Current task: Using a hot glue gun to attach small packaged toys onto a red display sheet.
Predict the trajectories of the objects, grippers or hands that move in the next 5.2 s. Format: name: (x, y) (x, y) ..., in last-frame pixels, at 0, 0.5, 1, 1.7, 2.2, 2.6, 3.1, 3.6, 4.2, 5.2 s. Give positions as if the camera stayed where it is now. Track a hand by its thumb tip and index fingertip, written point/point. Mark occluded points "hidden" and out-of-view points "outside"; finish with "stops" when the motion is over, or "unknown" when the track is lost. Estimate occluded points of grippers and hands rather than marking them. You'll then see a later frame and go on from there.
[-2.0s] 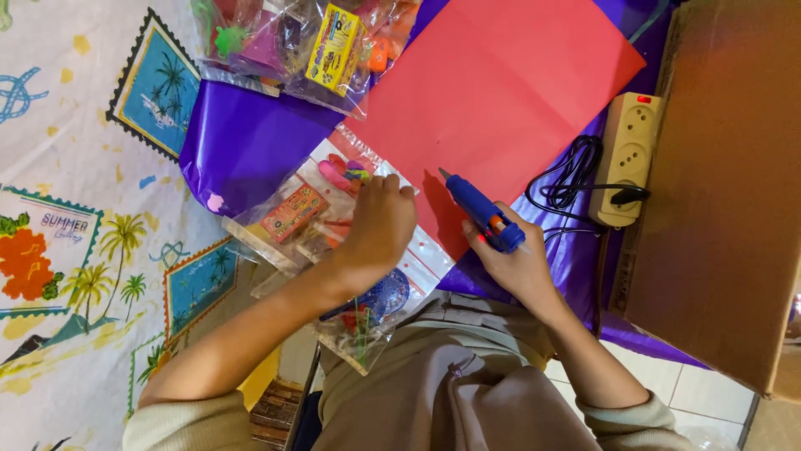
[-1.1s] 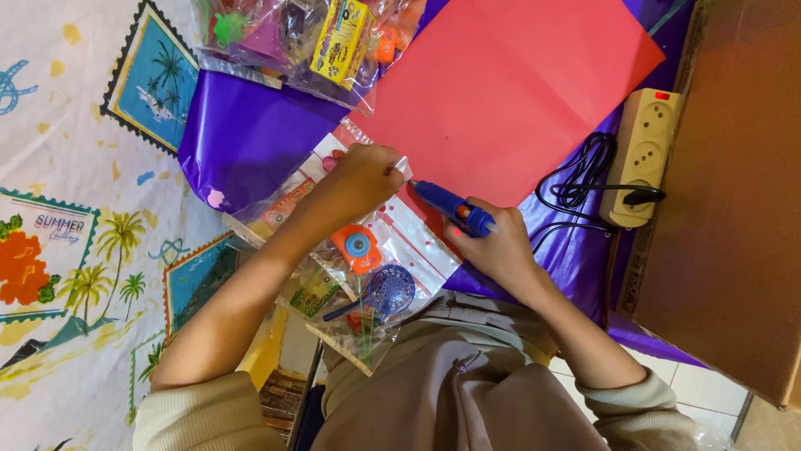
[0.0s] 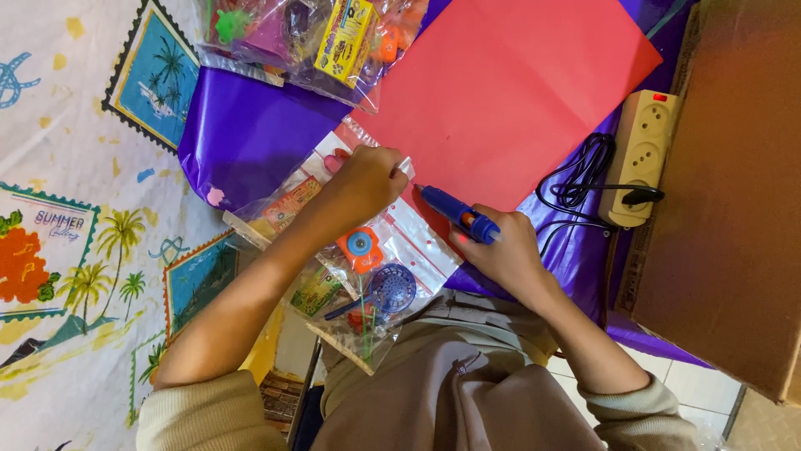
blue hot glue gun: (461, 214) (464, 217) (510, 181) (375, 148) (374, 146) (363, 142) (446, 173) (499, 224) (496, 239) (492, 243)
toy packet with orange camera: (358, 247) (358, 251) (334, 236) (318, 241) (316, 238) (316, 237) (315, 235) (338, 236) stops
left hand: (400, 174)/(398, 176) (407, 181)/(400, 187) (428, 227)/(417, 203) (405, 210)/(391, 189) (403, 211)/(391, 188) (402, 208)/(391, 186) (403, 203)/(396, 180) (423, 211)/(415, 192) (410, 223)/(408, 203) (413, 212)/(417, 201)
right hand: (453, 232)/(469, 232) (462, 241)/(478, 233) (488, 201)/(484, 192) (375, 170)/(386, 149) (373, 171)/(386, 149) (362, 164)/(377, 145) (433, 199)/(444, 175) (483, 241)/(488, 240) (484, 258)/(490, 254) (484, 257)/(496, 264)

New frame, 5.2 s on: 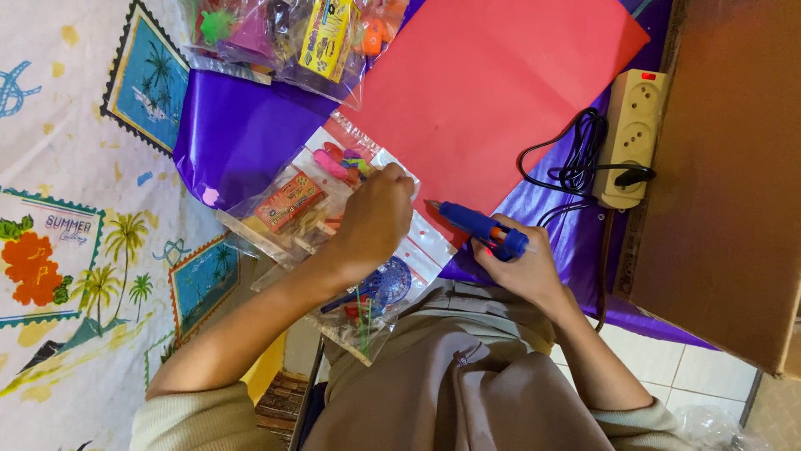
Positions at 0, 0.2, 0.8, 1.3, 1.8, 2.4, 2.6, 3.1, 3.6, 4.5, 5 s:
blue hot glue gun: (482, 228) (473, 222) (462, 214) (462, 215) (466, 219) (470, 218) (516, 206) (513, 201) (512, 201) (509, 211) (485, 233)
toy packet with orange camera: (328, 233) (348, 251) (359, 251) (360, 252) (360, 253) (333, 232) stops
left hand: (405, 203)/(409, 192) (404, 194)/(404, 194) (400, 192)/(403, 192) (399, 192)/(403, 189) (400, 190)/(402, 188) (409, 199)/(411, 190) (418, 216)/(416, 199) (432, 211)/(428, 184) (415, 207)/(434, 173) (427, 218)/(428, 196) (416, 219)/(421, 198)
right hand: (475, 242)/(487, 249) (465, 238)/(477, 239) (455, 229)/(470, 224) (454, 232)/(472, 226) (457, 234)/(476, 230) (474, 244)/(485, 218) (505, 232)/(517, 204) (495, 219)/(492, 202) (495, 218)/(491, 201) (488, 226)/(492, 227) (472, 247)/(489, 252)

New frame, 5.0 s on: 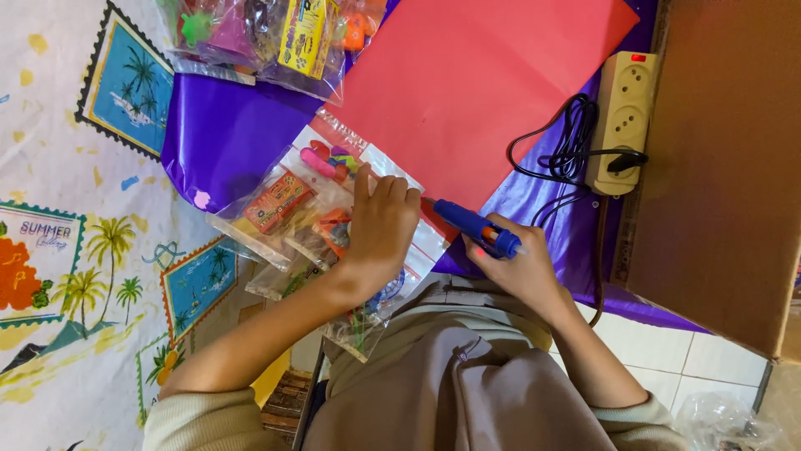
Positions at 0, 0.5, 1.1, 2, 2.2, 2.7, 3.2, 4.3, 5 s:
blue hot glue gun: (477, 228) (467, 223) (466, 223) (463, 227) (460, 223) (467, 178) (374, 161) (382, 172) (476, 209)
left hand: (409, 217)/(412, 195) (409, 210)/(410, 190) (410, 205)/(409, 189) (411, 204)/(408, 188) (411, 204)/(408, 188) (419, 234)/(415, 205) (417, 245)/(410, 215) (401, 228)/(409, 212) (414, 239)/(416, 211)
right hand: (464, 243)/(481, 247) (460, 239)/(473, 239) (460, 239)/(475, 236) (462, 251)/(473, 230) (463, 251)/(475, 226) (459, 198)/(459, 192) (375, 187)/(379, 155) (389, 192)/(392, 170) (507, 236)/(492, 185)

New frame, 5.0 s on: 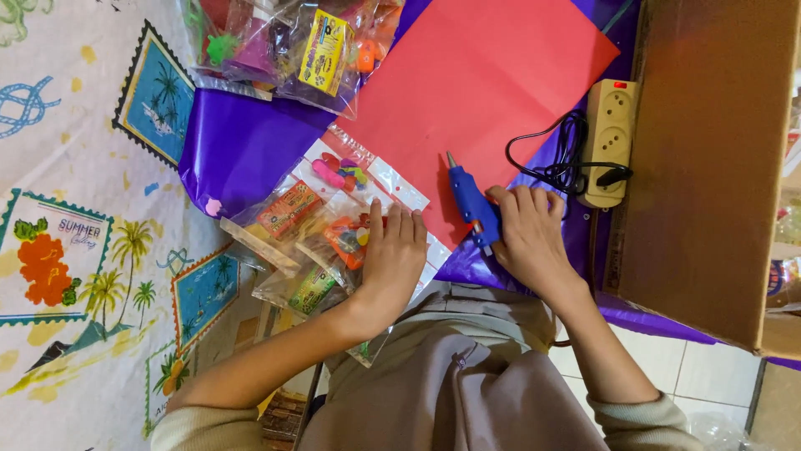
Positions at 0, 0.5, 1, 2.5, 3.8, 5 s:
blue hot glue gun: (476, 210) (477, 208) (477, 208) (491, 228) (510, 227) (510, 227)
left hand: (416, 242)/(418, 215) (419, 242)/(419, 216) (409, 236)/(418, 213) (425, 236)/(432, 211) (359, 224)/(350, 230) (333, 252)/(322, 270)
right hand: (504, 239)/(490, 189) (479, 244)/(456, 213) (446, 236)/(425, 212) (523, 227)/(520, 243) (475, 247)/(444, 212) (476, 251)/(454, 244)

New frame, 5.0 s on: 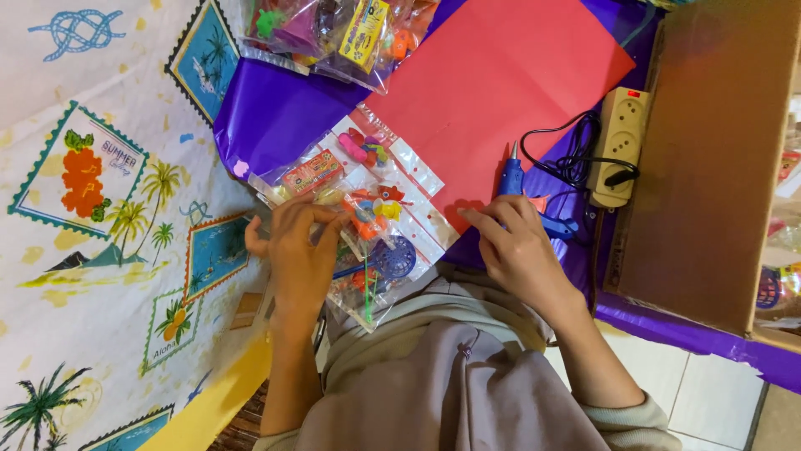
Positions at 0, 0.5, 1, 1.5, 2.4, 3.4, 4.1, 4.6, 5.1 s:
toy packet with pink box: hidden hidden hidden hidden outside (748, 274) outside (630, 275) (517, 262)
left hand: (349, 209)/(337, 224) (356, 217)/(351, 216) (318, 226)/(309, 208) (330, 224)/(312, 188) (360, 191)/(280, 161) (392, 172)/(387, 103) (453, 153)/(442, 107) (533, 274)/(513, 175) (457, 265)/(442, 240)
right hand: (483, 227)/(463, 216) (399, 279)/(388, 254) (403, 270)/(394, 225) (442, 256)/(460, 272) (660, 288)/(741, 234) (755, 311)/(744, 299) outside (717, 354)/(771, 373) (601, 280)/(640, 273)

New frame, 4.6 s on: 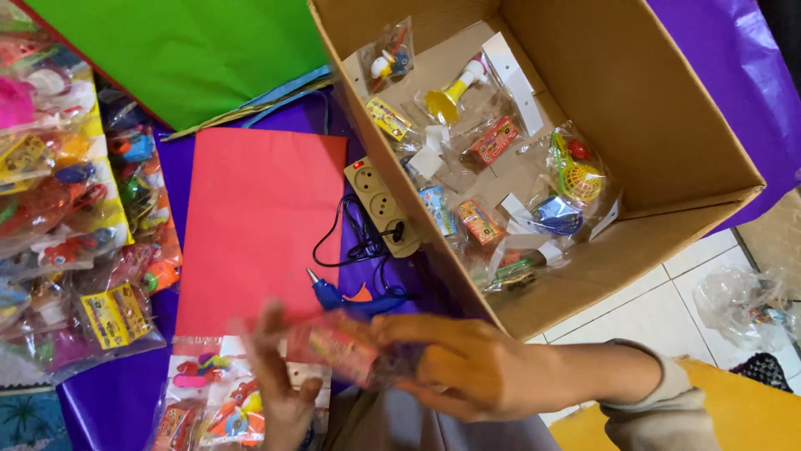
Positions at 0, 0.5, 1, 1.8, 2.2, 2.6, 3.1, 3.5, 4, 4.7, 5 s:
toy packet with pink box: (340, 348) (308, 375) (251, 423) (231, 432) (225, 438) (252, 404) (296, 394) (435, 247) (505, 248) (492, 273) (492, 273)
toy packet with blue box: (437, 209) (437, 209) (437, 209) (437, 209) (437, 209) (437, 209) (437, 209) (437, 209) (437, 209) (437, 209) (403, 228)
left hand: (320, 378)/(248, 317) (298, 393)/(284, 376) outside/(222, 435) outside outside outside outside outside outside (121, 432)/(132, 420) (129, 439)/(131, 421)
right hand: (404, 385)/(435, 377) (341, 359)/(355, 333) (301, 402)/(280, 352) (275, 402)/(256, 376) (263, 421)/(245, 390) (277, 421)/(260, 407) (295, 407)/(286, 391) (515, 327)/(577, 365) (541, 282)/(542, 246) (419, 214)/(379, 183) (428, 236)/(419, 221)

